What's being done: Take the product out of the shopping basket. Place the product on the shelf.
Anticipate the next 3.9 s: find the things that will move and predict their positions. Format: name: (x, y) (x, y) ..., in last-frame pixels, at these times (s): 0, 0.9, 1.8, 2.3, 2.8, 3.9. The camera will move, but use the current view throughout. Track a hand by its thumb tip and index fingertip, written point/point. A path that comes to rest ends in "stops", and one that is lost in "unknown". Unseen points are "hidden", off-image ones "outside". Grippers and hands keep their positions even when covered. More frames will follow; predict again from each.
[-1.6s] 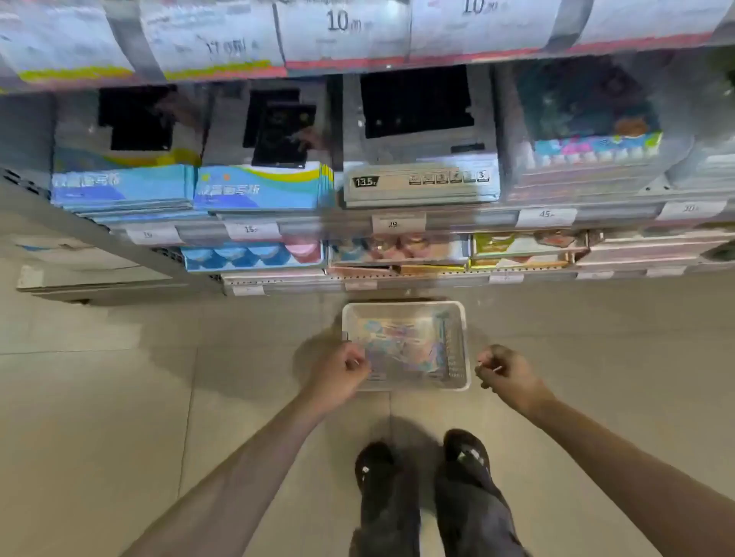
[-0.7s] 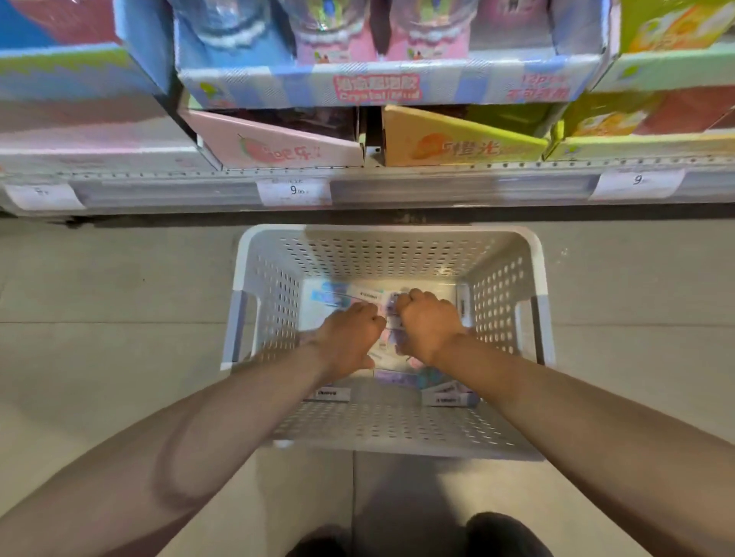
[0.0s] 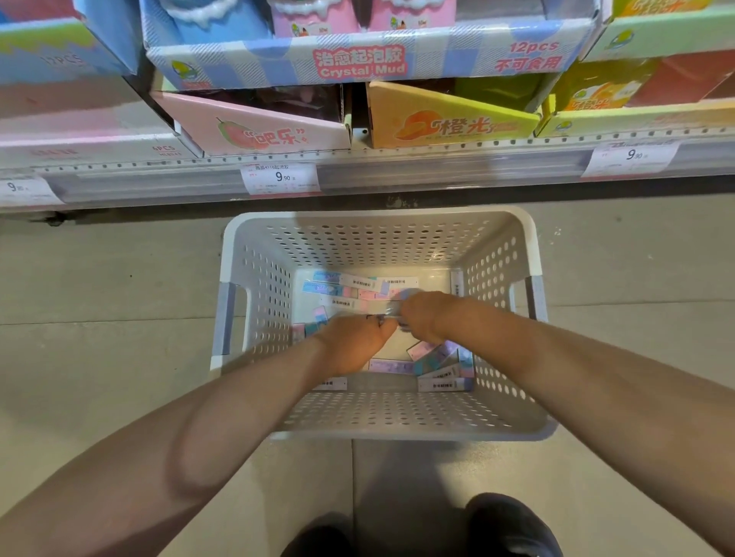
bunch of pastel eraser packs: hidden hidden (362, 318) (274, 199) hidden hidden
bunch of pink and blue eraser packs: hidden hidden (398, 324) (394, 212) hidden hidden
left hand: (363, 330)/(386, 313) (376, 362)/(371, 355) (361, 330)/(367, 322) (350, 216)/(315, 237) unknown
right hand: (418, 330)/(412, 323) (444, 345)/(422, 326) (410, 342)/(405, 323) (348, 216)/(383, 224) unknown

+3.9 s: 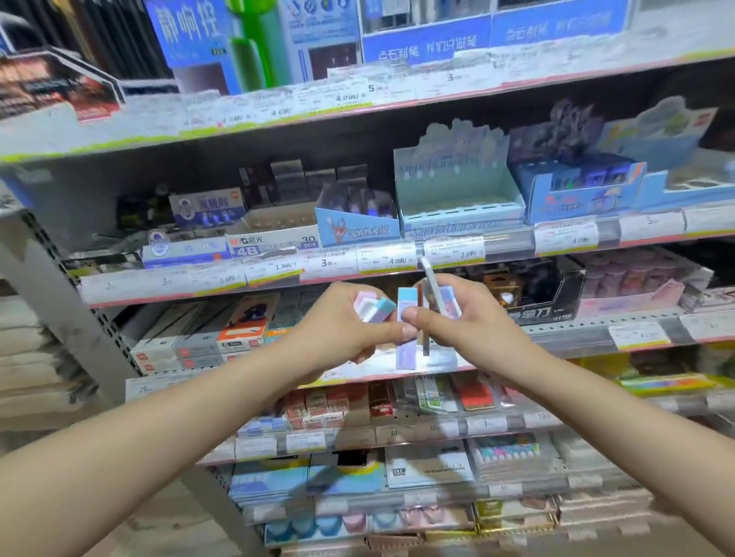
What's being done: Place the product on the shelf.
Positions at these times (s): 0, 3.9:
bunch of pastel eraser packs: (373, 308) (391, 203)
bunch of pink and blue eraser packs: (436, 296) (436, 149)
teal and purple eraser pack: (407, 327) (408, 189)
left hand: (412, 332)/(393, 333) (389, 205)/(400, 204)
right hand: (399, 308)/(412, 308) (417, 164)/(412, 163)

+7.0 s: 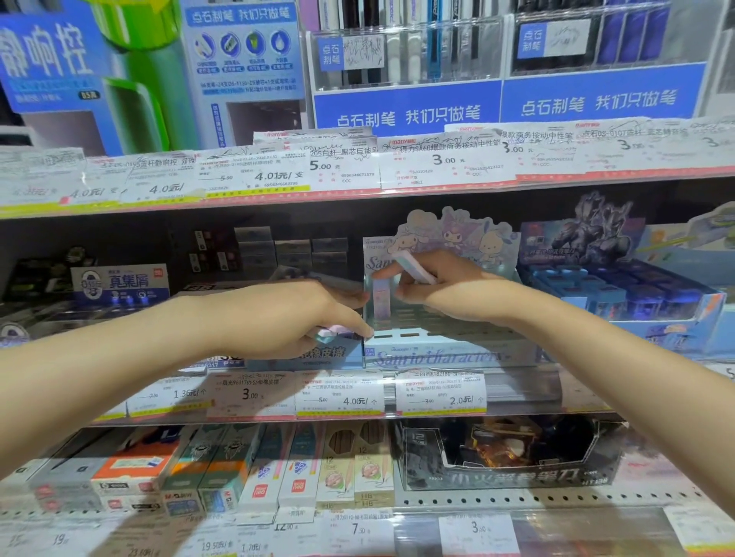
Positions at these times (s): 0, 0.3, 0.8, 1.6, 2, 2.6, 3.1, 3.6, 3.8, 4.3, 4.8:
bunch of pastel eraser packs: (331, 333) (335, 278) (347, 269) (333, 286) (333, 324) (326, 321) (334, 306) (364, 276) (364, 278) (355, 271) (338, 307)
bunch of pink and blue eraser packs: (415, 268) (459, 308) hidden hidden hidden hidden (440, 278) (416, 276) (406, 278) (388, 260) (382, 295)
pink and blue eraser pack: hidden (427, 273) (399, 298) (393, 274) (383, 291) (381, 300) (381, 301) hidden hidden hidden hidden
left hand: (280, 349)/(316, 331) (353, 291)/(370, 294) (402, 296)/(397, 299) (360, 297)/(372, 280) (324, 314)/(384, 298) (315, 320)/(374, 309) (325, 311)/(371, 302) (426, 293)/(412, 310) (420, 297)/(399, 309) (416, 293)/(372, 285) (332, 291)/(386, 268)
right hand: (393, 285)/(369, 272) (414, 276)/(402, 285) (397, 333)/(397, 321) (399, 248)/(394, 229) (381, 271)/(378, 262) (380, 282)/(374, 276) (409, 244)/(391, 270) (396, 233)/(404, 246) (394, 230)/(393, 245) (395, 263)/(385, 226) (383, 286)/(374, 263)

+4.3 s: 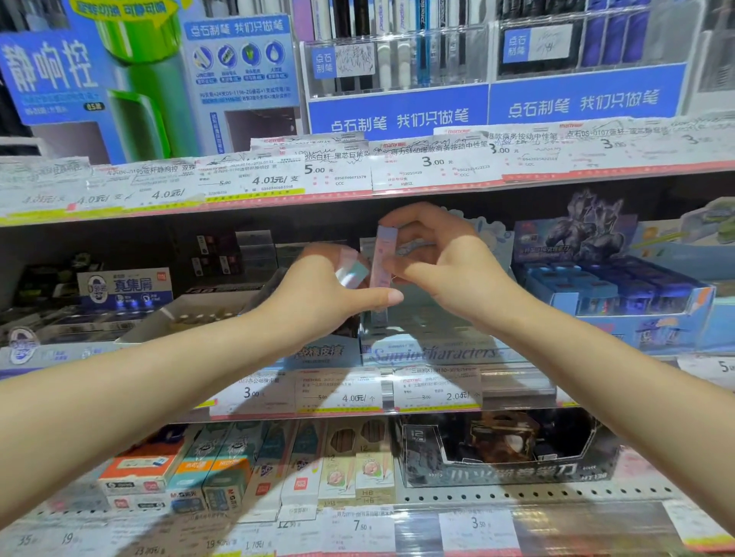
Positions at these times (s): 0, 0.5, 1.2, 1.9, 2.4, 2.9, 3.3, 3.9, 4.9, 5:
bunch of pastel eraser packs: (351, 271) (336, 306) (328, 293) (323, 270) (337, 295) (310, 313) (309, 316) (327, 291) (321, 313) (320, 314)
bunch of pink and blue eraser packs: (382, 260) (377, 293) (376, 300) (379, 308) (379, 308) (379, 308) (379, 308) hidden hidden hidden
pink and blue eraser pack: hidden hidden hidden hidden hidden (350, 303) (359, 289) (392, 282) (379, 305) (379, 305)
left hand: (410, 291)/(369, 284) (329, 291)/(382, 268) (331, 300)/(383, 271) (331, 285)/(376, 258) (367, 317)/(386, 321) (361, 295)/(395, 306) (365, 292)/(367, 317) (331, 293)/(369, 285) (317, 312)/(368, 309) (319, 311)/(371, 310)
right hand: (390, 262)/(379, 227) (380, 285)/(370, 263) (381, 299)/(370, 279) (411, 288)/(374, 261) (359, 265)/(346, 262) (378, 265)/(359, 272) (390, 258)/(379, 258) (394, 274)/(389, 247) (397, 302)/(368, 283) (388, 308)/(370, 282)

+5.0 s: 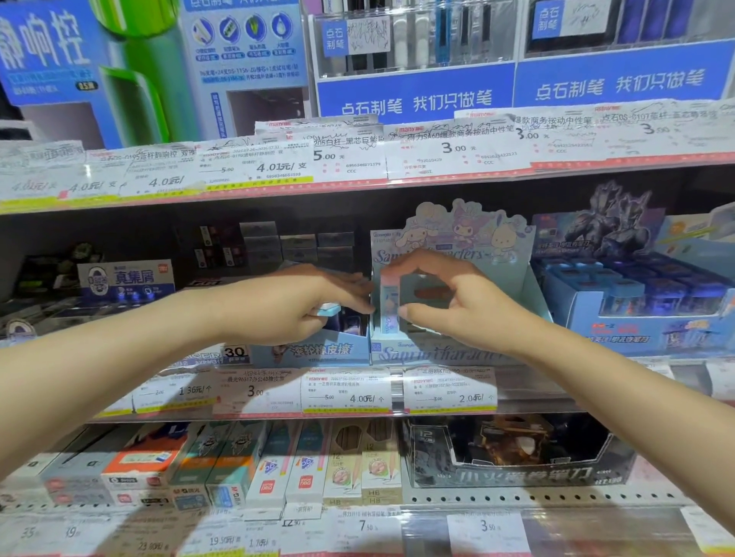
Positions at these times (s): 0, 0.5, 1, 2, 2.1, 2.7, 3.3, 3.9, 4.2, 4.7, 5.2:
bunch of pastel eraser packs: (327, 310) (327, 314) (328, 265) (355, 281) (356, 281) (356, 299) (355, 298) (353, 294) (334, 266) (340, 291) (412, 237)
teal and purple eraser pack: hidden hidden hidden (400, 266) (407, 259) (419, 272) (415, 283) (413, 286) stops
left hand: (326, 307)/(380, 307) (325, 311)/(385, 319) (352, 277)/(369, 284) (396, 272)/(404, 307) (398, 270)/(398, 303) (355, 299)/(419, 264) (355, 295)/(413, 271) (347, 291)/(402, 270) (363, 253)/(389, 262) (339, 238)/(337, 263) (388, 253)/(396, 262)
right hand: (399, 305)/(381, 278) (397, 301)/(381, 285) (416, 275)/(394, 246) (392, 260)/(388, 218) (401, 252)/(394, 207) (416, 267)/(410, 244) (430, 269)/(405, 263) (429, 271)/(402, 272) (446, 255)/(408, 239) (342, 346)/(356, 302) (426, 231)/(405, 232)

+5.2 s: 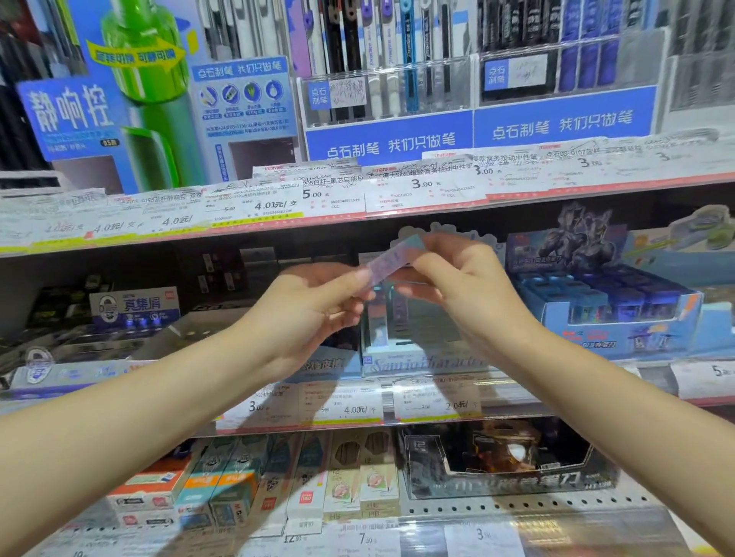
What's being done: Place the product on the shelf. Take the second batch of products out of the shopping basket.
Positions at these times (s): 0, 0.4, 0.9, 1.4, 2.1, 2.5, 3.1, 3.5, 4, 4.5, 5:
bunch of pastel eraser packs: (392, 260) (406, 272) (400, 297) (400, 305) (401, 309) (401, 309) hidden hidden hidden hidden hidden
left hand: (372, 275)/(380, 282) (381, 317)/(372, 293) (375, 355)/(369, 322) (344, 347)/(386, 305) (392, 326)/(383, 310) (426, 490)/(401, 482) outside outside outside outside outside
right hand: (406, 254)/(387, 255) (416, 243)/(413, 232) (402, 278)/(396, 270) (415, 286)/(398, 286) (440, 293)/(431, 276) (473, 448)/(475, 444) outside outside outside outside outside

